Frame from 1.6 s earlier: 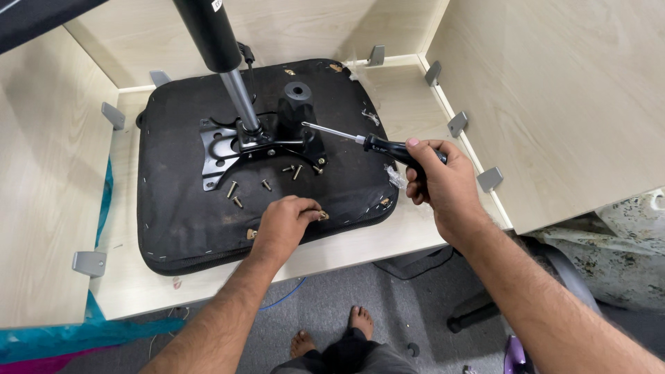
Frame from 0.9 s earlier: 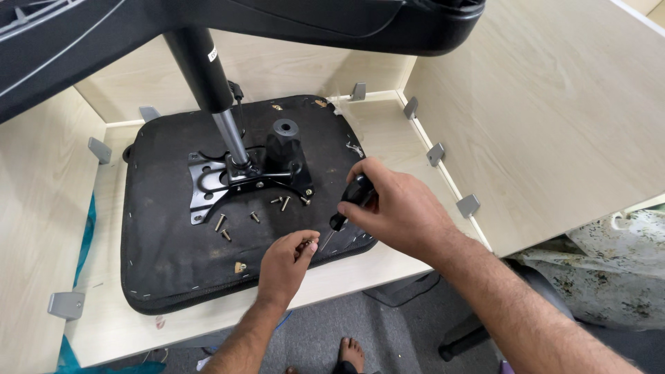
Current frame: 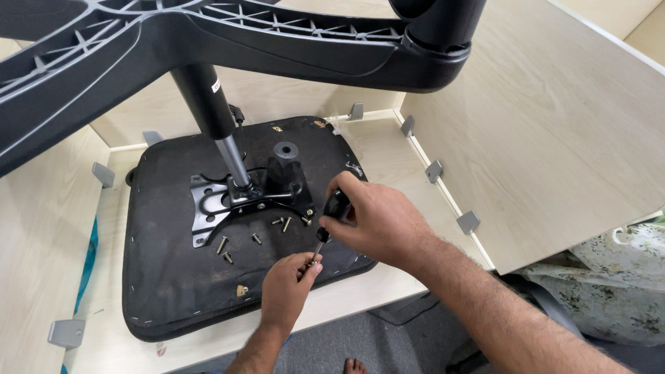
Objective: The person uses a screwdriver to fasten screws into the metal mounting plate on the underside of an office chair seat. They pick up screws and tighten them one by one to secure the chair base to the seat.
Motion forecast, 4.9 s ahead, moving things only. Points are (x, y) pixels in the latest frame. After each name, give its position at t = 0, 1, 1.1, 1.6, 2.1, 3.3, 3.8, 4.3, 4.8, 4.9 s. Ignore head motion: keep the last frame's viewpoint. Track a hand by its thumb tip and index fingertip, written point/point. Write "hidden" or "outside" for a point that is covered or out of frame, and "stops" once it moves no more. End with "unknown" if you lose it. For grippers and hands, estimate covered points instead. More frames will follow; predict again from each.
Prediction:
black-handled screwdriver: (331, 218) (311, 229) (309, 229) (311, 226) (316, 221) (299, 219) (300, 231) (292, 232) stops
left hand: (320, 265)/(319, 261) (322, 266)/(321, 262) (321, 267)/(321, 264) (321, 267)/(320, 264) (322, 268)/(320, 262) (322, 269)/(317, 267) (322, 270)/(317, 267) (319, 271)/(311, 273) stops
right hand: (328, 222)/(338, 201) (311, 244)/(295, 217) (310, 242)/(289, 214) (321, 238)/(301, 212) (319, 232)/(309, 202) (294, 229)/(282, 195) (285, 237)/(279, 211) (282, 241)/(265, 206) (283, 243)/(272, 207) (278, 244)/(267, 211)

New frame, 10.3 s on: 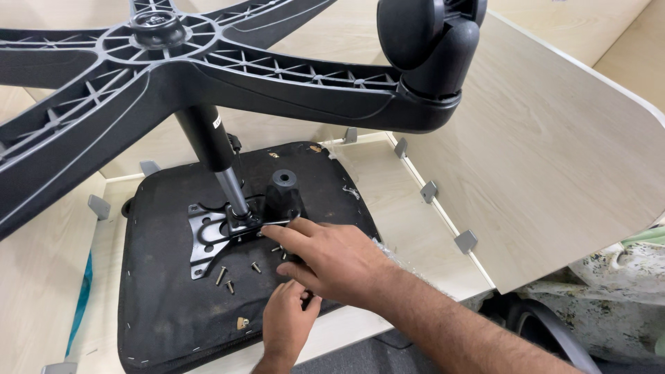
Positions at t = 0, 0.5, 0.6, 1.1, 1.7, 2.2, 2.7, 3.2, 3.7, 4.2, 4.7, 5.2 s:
right hand: (286, 267)/(271, 228) (287, 261)/(270, 228) (282, 264)/(273, 229) (286, 264)/(265, 233) (281, 267)/(272, 230) (279, 268)/(270, 235) (281, 265)/(272, 243) (299, 272)/(274, 247) (296, 271)/(277, 237) (293, 274)/(279, 246) (297, 271)/(282, 243) (301, 268)/(281, 238)

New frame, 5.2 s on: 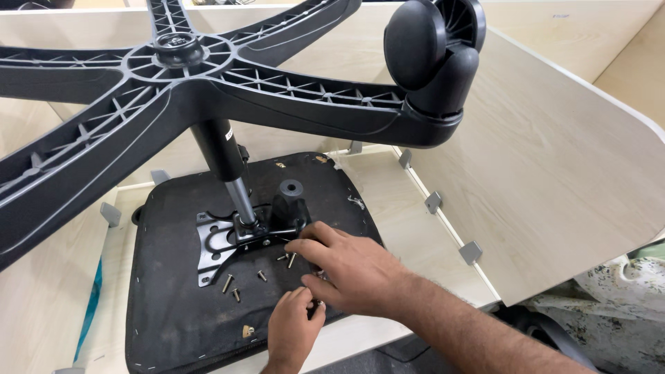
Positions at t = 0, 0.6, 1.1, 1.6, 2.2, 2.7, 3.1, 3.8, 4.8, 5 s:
right hand: (308, 277)/(289, 246) (310, 271)/(290, 241) (306, 275)/(295, 236) (308, 272)/(302, 249) (302, 278)/(302, 250) (304, 280)/(289, 251) (309, 277)/(286, 248) (306, 277)/(284, 252) (307, 283)/(294, 244) (308, 281)/(291, 253)

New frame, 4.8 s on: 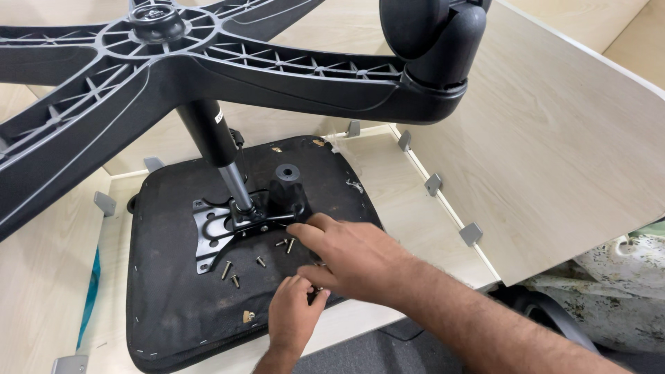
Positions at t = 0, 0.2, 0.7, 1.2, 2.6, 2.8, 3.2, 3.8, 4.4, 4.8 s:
right hand: (308, 269)/(293, 230) (308, 267)/(290, 239) (308, 264)/(292, 236) (304, 268)/(295, 244) (312, 259)/(284, 231) (311, 266)/(287, 240) (302, 267)/(283, 236) (304, 269)/(283, 244) (309, 267)/(298, 242) (305, 270)/(283, 234)

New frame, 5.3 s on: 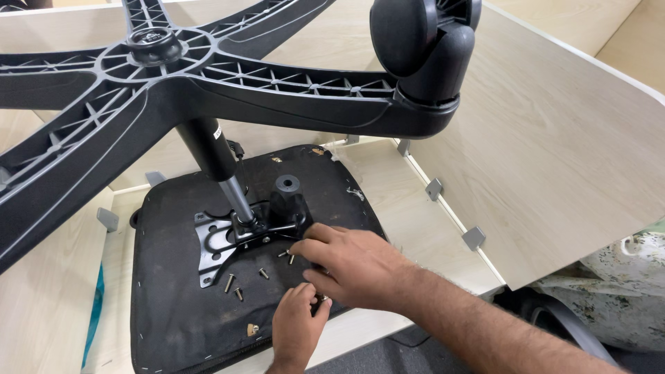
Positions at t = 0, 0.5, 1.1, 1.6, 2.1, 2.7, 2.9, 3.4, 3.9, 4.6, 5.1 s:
left hand: (329, 301)/(318, 303) (327, 301)/(324, 289) (329, 302)/(325, 293) (328, 301)/(326, 291) (328, 301)/(326, 293) (329, 301)/(325, 294) (329, 301)/(325, 295) (329, 300)/(325, 294) (328, 300)/(324, 293) stops
right hand: (311, 275)/(291, 249) (310, 271)/(305, 245) (311, 272)/(301, 245) (311, 264)/(296, 238) (311, 259)/(293, 232) (309, 270)/(302, 230) (312, 269)/(279, 231) (308, 275)/(299, 242) (311, 278)/(311, 251) (315, 275)/(298, 249) (327, 272)/(314, 250)

